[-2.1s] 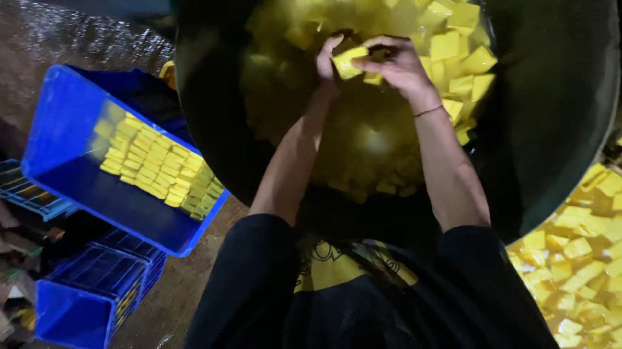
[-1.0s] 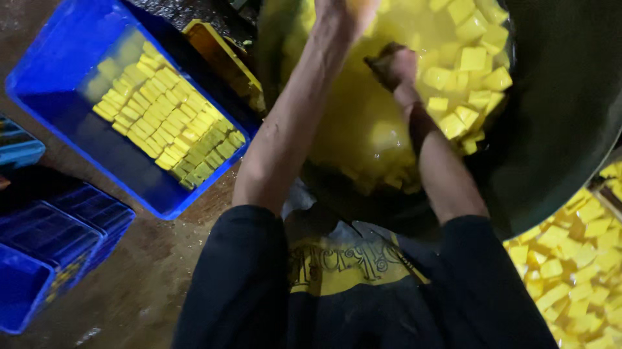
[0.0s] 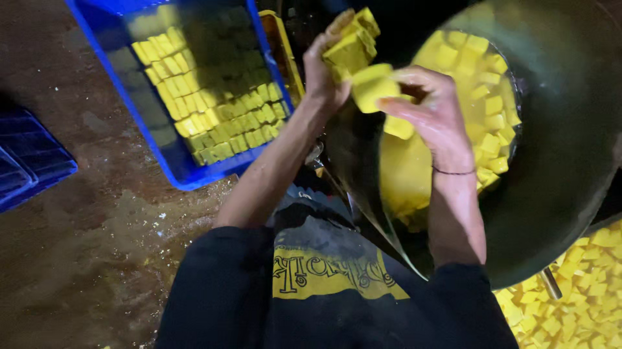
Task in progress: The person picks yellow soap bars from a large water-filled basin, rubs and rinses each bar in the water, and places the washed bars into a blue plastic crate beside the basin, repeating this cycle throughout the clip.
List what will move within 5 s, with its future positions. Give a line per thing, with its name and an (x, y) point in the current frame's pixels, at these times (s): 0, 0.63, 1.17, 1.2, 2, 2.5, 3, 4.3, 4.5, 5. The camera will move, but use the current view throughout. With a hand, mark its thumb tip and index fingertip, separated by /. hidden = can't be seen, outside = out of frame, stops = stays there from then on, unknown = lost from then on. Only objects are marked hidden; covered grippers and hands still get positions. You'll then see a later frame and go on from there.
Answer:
stack of yellow soap bars: (350, 47) (228, 60) hidden hidden hidden hidden hidden hidden hidden hidden
stack of yellow soap bars: hidden hidden hidden hidden hidden hidden hidden (411, 79) (438, 85) (434, 81)
left hand: (336, 35)/(353, 13) (209, 26)/(237, 25) outside outside outside (352, 171)/(348, 170) (379, 160)/(376, 155) (424, 60)/(424, 57) (441, 53)/(448, 55) (435, 51)/(453, 53)
right hand: (381, 106)/(385, 85) (206, 64)/(202, 21) outside outside (293, 81)/(309, 52) (372, 135)/(381, 133) (413, 123)/(411, 122) (444, 66)/(450, 55) (443, 86)/(450, 76) (458, 46)/(452, 45)

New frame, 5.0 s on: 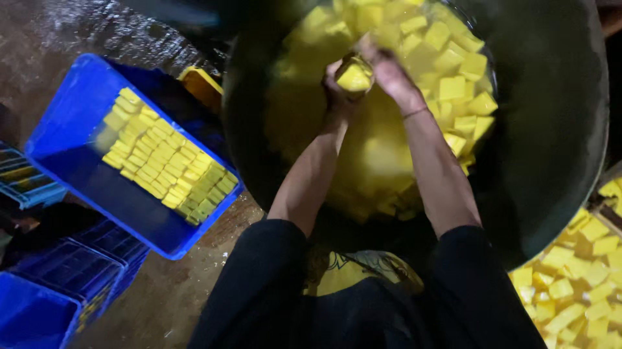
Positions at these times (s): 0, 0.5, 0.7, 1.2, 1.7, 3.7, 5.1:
stack of yellow soap bars: (354, 77) (338, 19) (352, 13) (198, 93) (178, 161) hidden hidden
left hand: (335, 48)/(358, 36) outside (322, 2)/outside (160, 98)/(174, 67) (170, 143)/(175, 118) (294, 148)/(290, 129) (352, 131)/(360, 110)
right hand: (352, 32)/(353, 28) outside/(366, 4) (327, 21)/outside (305, 113)/(296, 94) (153, 183)/(145, 152) (288, 190)/(295, 168) (384, 84)/(386, 73)

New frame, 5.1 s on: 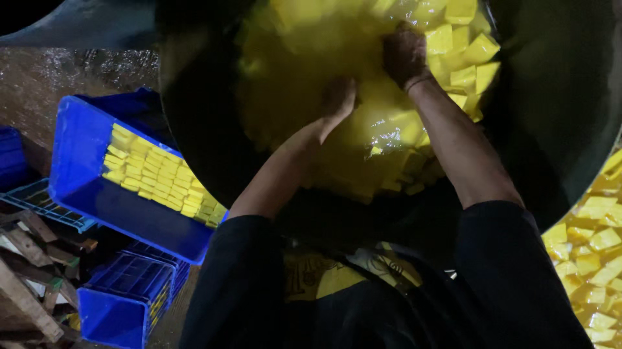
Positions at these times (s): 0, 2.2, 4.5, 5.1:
left hand: (356, 100)/(361, 76) (189, 134)/(200, 114) (358, 136)/(361, 128) (376, 129)/(370, 131)
right hand: (381, 39)/(381, 25) (319, 144)/(311, 129) (386, 145)/(387, 126) (398, 131)/(401, 124)

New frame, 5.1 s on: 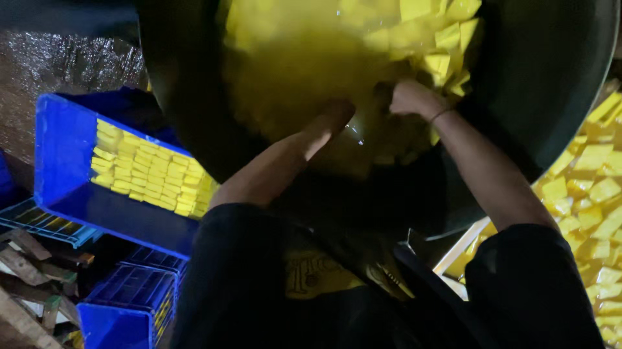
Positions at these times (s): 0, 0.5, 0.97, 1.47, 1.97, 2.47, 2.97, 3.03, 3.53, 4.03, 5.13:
stack of yellow soap bars: hidden hidden (378, 2) (363, 30) (341, 28) (318, 27) (334, 17) (350, 28) (357, 15) (253, 43) (210, 181)
left hand: (362, 105)/(356, 109) (391, 33)/(393, 42) (335, 1)/(352, 6) outside unknown
right hand: (383, 106)/(386, 100) outside (386, 14)/outside (369, 5)/outside (392, 85)/(387, 78) (368, 10)/outside (366, 32)/(367, 14) (361, 35)/(364, 18) outside (363, 66)/(357, 54) (204, 182)/(205, 178)

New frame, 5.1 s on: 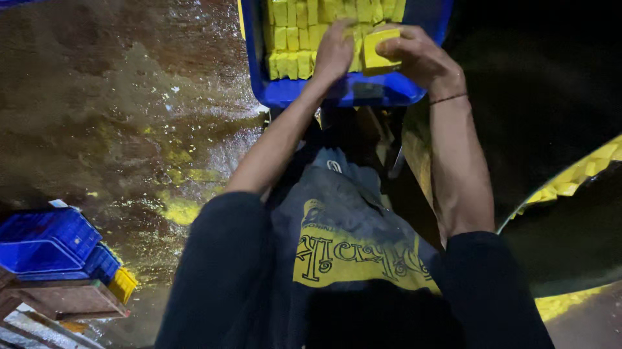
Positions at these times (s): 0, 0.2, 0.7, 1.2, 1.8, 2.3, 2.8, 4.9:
stack of yellow soap bars: (382, 49) (370, 46) (349, 54) hidden hidden hidden hidden hidden
stack of yellow soap bars: hidden hidden hidden hidden hidden hidden (570, 147) (538, 18)
left hand: (362, 25)/(365, 10) (346, 73)/(349, 57) (326, 63)/(335, 40) unknown
right hand: (385, 45)/(373, 35) (368, 43)/(369, 38) (351, 55)/(363, 32) (535, 186)/(555, 178) (454, 174)/(458, 171) (535, 137)/(533, 144) (572, 146)/(578, 140) (523, 135)/(525, 117)

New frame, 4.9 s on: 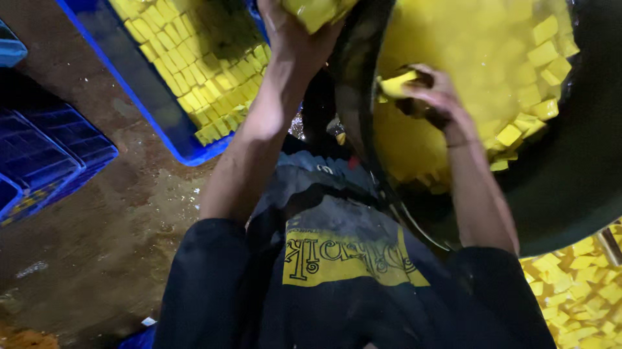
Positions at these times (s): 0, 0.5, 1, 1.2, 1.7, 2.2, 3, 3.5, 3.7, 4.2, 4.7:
stack of yellow soap bars: (317, 12) (304, 71) (261, 95) (244, 71) (256, 83) hidden hidden hidden hidden hidden hidden
yellow soap bars: (398, 85) (311, 86) hidden hidden hidden hidden hidden hidden hidden hidden hidden
stack of yellow soap bars: hidden hidden hidden hidden hidden hidden hidden hidden hidden (503, 34) (481, 29)
left hand: outside (289, 56)/(306, 40) (238, 66)/(270, 61) (213, 63)/(243, 57) (237, 72)/(249, 79) (450, 105)/(465, 83) (449, 81)/(450, 71) (486, 49)/(477, 43) (474, 59)/(476, 51) outside outside/(503, 1)
right hand: (393, 89)/(394, 75) (295, 88)/(295, 58) (251, 99)/(251, 77) (232, 79)/(248, 65) (248, 78)/(259, 61) (436, 132)/(443, 121) (442, 137)/(443, 138) (536, 5)/outside (559, 1)/outside (500, 40)/(513, 23) (503, 9)/outside

